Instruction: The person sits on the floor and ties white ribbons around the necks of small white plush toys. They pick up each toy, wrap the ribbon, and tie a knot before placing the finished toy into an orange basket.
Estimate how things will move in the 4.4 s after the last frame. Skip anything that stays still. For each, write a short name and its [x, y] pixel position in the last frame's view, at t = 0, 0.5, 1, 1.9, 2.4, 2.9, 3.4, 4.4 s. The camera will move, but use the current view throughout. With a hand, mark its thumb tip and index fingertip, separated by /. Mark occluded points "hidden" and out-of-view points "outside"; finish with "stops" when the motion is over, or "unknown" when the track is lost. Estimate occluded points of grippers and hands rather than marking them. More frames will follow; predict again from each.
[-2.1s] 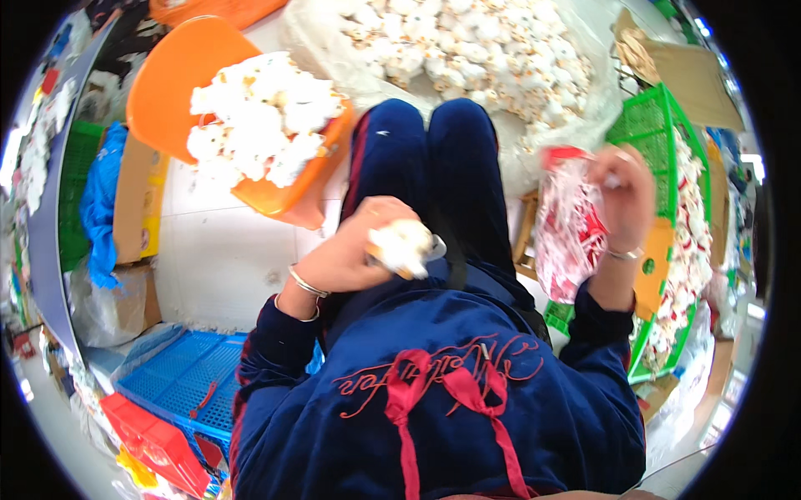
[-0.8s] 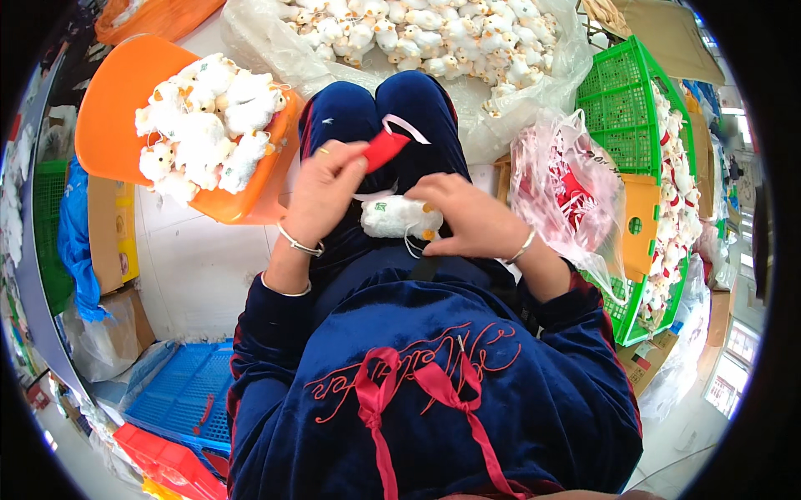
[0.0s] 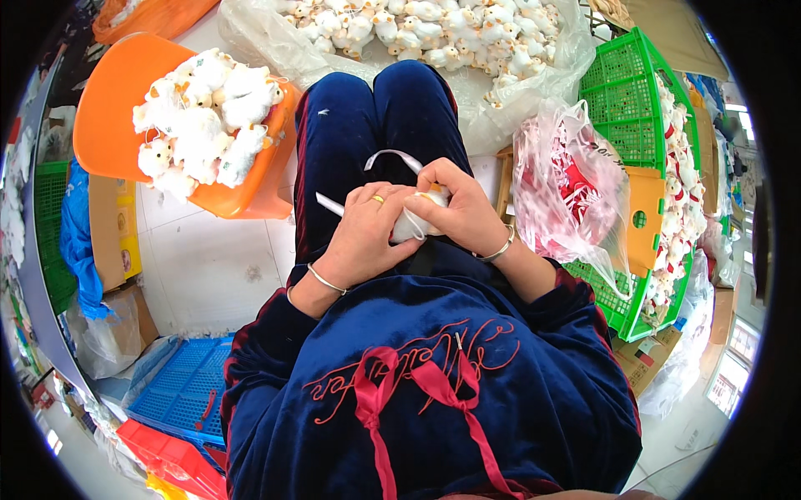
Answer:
small white plush toy: [417, 215] [389, 209] [397, 210] [391, 221] [389, 218] [410, 212] [410, 208] [403, 212]
red cloth cape with white ribbon ties: [398, 175] [421, 196] [421, 190] [387, 216] [392, 213] [412, 195] [406, 198] [404, 200]
left hand: [411, 235]/[417, 195] [387, 215]/[394, 197] [393, 211]/[383, 224] [381, 230]/[371, 218] [377, 221]/[373, 221] [419, 214]/[400, 203] [420, 211]/[400, 200] [412, 201]/[415, 190]
right hand: [410, 204]/[423, 192] [416, 211]/[413, 214] [416, 197]/[425, 198] [404, 215]/[411, 212] [405, 218]/[421, 217] [422, 197]/[432, 198] [418, 202]/[425, 201] [413, 191]/[408, 188]

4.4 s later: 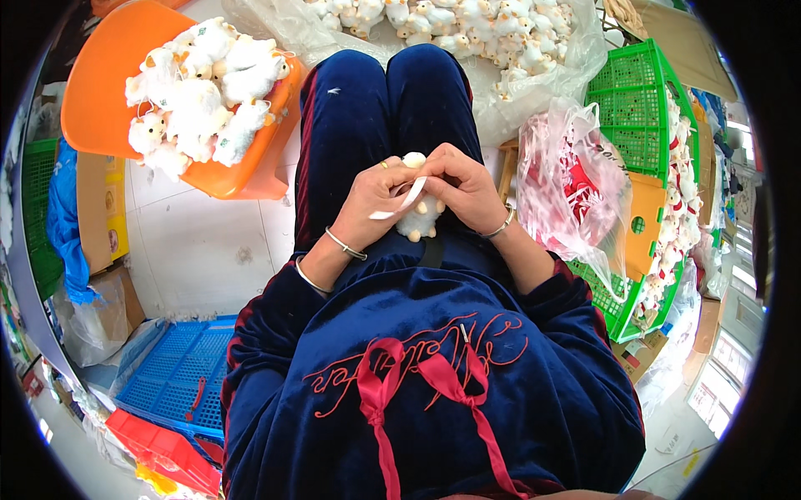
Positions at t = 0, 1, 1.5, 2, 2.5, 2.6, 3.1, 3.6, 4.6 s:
left hand: [422, 190]/[425, 179] [421, 187]/[415, 178] [418, 193]/[414, 185] [423, 192]/[418, 183] [413, 180]/[410, 174] stops
right hand: [424, 180]/[419, 176] [421, 177]/[424, 173] [425, 165]/[417, 160] [432, 173]/[433, 169] [429, 199]/[427, 195] [429, 195]/[424, 192] [409, 176]/[417, 168] [429, 185]/[423, 184] [414, 173]/[423, 167]

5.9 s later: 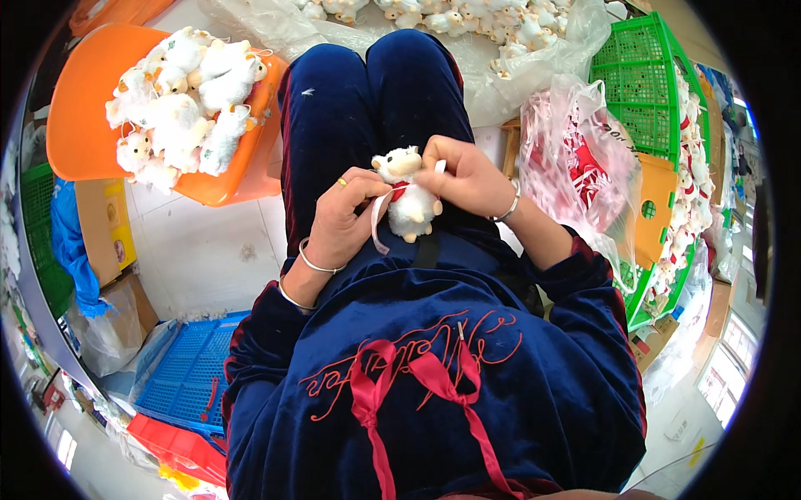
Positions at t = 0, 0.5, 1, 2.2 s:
red cloth cape with white ribbon ties: [398, 190] [405, 192] [415, 181] [422, 174]
left hand: [387, 199]/[388, 192] [396, 204]/[404, 198] [411, 186]/[408, 188] [423, 184]/[425, 168]
right hand: [414, 180]/[432, 179] [410, 189]/[410, 177] [422, 187]/[423, 181] [432, 174]/[433, 177]

